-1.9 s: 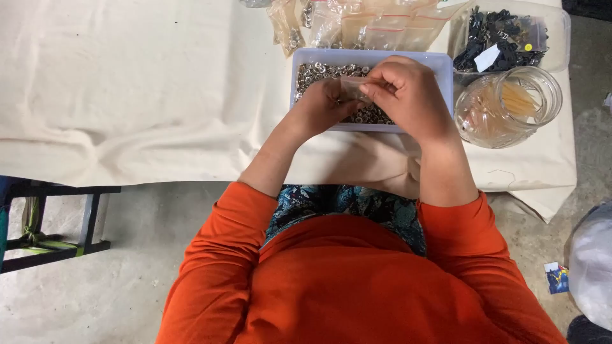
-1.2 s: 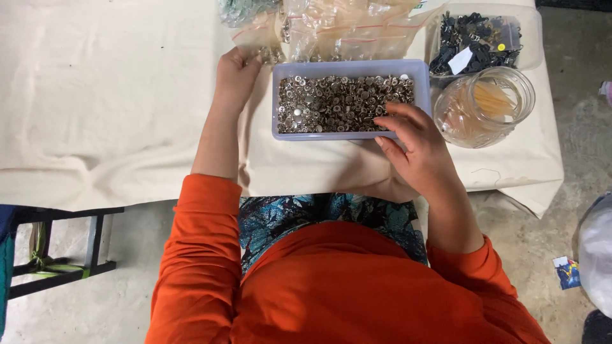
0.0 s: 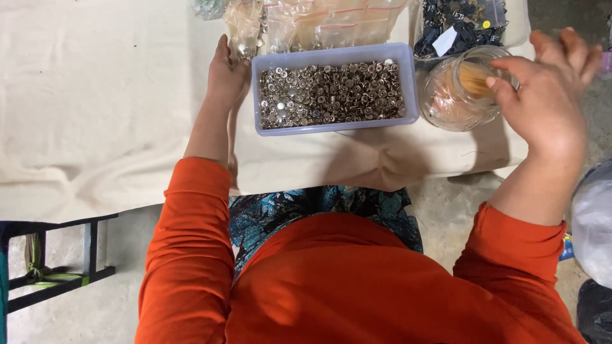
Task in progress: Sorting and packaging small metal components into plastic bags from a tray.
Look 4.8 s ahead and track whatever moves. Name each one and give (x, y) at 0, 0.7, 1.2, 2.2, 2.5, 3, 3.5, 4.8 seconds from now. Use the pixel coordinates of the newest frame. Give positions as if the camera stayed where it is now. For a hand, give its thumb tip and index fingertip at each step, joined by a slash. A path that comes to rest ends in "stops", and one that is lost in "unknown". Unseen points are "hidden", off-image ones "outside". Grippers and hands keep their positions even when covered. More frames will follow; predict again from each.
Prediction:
small clear zip bag: hidden (490, 62) (357, 106) (316, 110) (327, 122) (321, 146) (317, 183) (281, 61)
small clear zip bag: hidden (491, 63) (359, 102) (475, 71) (471, 80) stops
left hand: (245, 62)/(221, 37) (303, 84)/(298, 50) (340, 100)/(367, 108) (313, 113)/(308, 119) (323, 129)/(326, 119) (335, 147)/(333, 138) (322, 169)/(339, 153) (293, 67)/(279, 37)
right hand: (490, 80)/(495, 64) (509, 59)/(513, 53) (354, 142)/(367, 138) (487, 88)/(485, 87) (463, 76)/(477, 53) (333, 149)/(328, 142) (328, 179)/(320, 169) (312, 115)/(296, 100)

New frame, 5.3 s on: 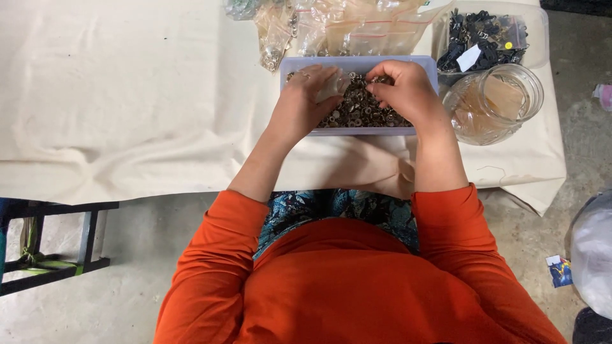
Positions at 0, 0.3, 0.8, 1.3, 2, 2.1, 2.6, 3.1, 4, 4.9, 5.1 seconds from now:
pinch of small metal snap parts: (370, 82) (368, 75) (361, 74) (357, 74) (355, 75) (356, 77) hidden hidden hidden hidden hidden
right hand: (370, 86)/(367, 80) (371, 82)/(360, 76) (356, 78)/(347, 72) (352, 81)/(346, 73) (360, 79)/(352, 71) (359, 80)/(346, 75) (365, 111)/(368, 85) (375, 83)/(369, 82) (357, 77)/(352, 76) (361, 89)/(355, 85) (369, 112)/(367, 101)

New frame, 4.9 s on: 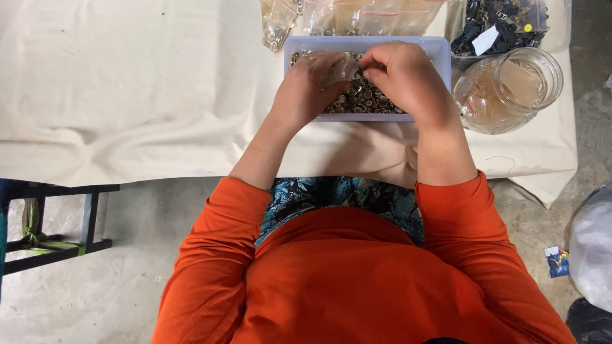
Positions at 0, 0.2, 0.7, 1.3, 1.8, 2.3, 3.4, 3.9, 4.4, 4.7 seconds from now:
right hand: (369, 72)/(363, 67) (375, 97)/(373, 85) (371, 69)/(383, 74) (365, 57)/(367, 61) (372, 92)/(372, 78) (376, 54)/(370, 50) (343, 62)/(352, 65) (347, 61)/(350, 60) (370, 57)/(356, 49) (372, 61)/(361, 59)

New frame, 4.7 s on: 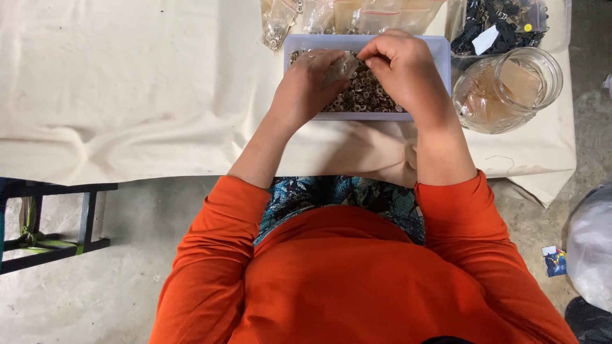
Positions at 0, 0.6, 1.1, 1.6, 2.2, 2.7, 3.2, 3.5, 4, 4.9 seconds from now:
right hand: (372, 60)/(361, 57) (374, 80)/(369, 80) (368, 48)/(361, 46) (364, 51)/(361, 51) (375, 90)/(379, 88) (372, 62)/(370, 60) (354, 72)/(358, 68) (358, 70)/(361, 68) (356, 66)/(351, 63) (378, 67)/(373, 66)

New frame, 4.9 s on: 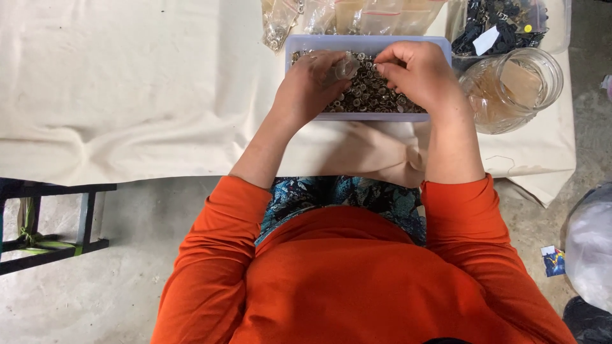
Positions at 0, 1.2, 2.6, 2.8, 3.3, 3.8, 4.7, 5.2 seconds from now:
right hand: (381, 66)/(376, 66) (368, 60)/(362, 56) (377, 101)/(384, 81) (375, 89)/(374, 89) (376, 53)/(374, 57) (358, 62)/(355, 62) (384, 105)/(386, 95) (377, 76)/(372, 67)

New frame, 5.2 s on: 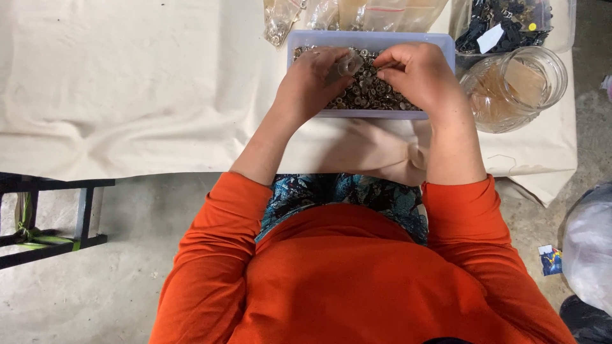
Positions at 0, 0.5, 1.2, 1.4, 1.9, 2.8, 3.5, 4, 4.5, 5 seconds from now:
small clear zip bag: (346, 65) (347, 65) (342, 67) (342, 67) (342, 68) (354, 76) (276, 35) (282, 39) stops
small clear zip bag: (524, 81) (524, 81) (524, 81) (524, 81) (524, 81) (524, 81) (524, 81) (524, 81) (518, 82) (398, 113)
left hand: (348, 80)/(350, 57) (347, 79)/(349, 67) (350, 78)/(353, 60) (350, 77)/(353, 60) (348, 79)/(352, 56) (354, 90)/(337, 93) (256, 53)/(264, 58) (260, 50)/(248, 24) (305, 59)/(291, 16) (373, 110)/(394, 125)
right hand: (380, 73)/(375, 65) (373, 54)/(366, 46) (371, 62)/(364, 60) (372, 59)/(361, 58) (364, 63)/(354, 56) (361, 61)/(359, 62) (411, 112)/(411, 87) (550, 76)/(552, 70) (500, 98)/(510, 97) (402, 130)/(403, 123)

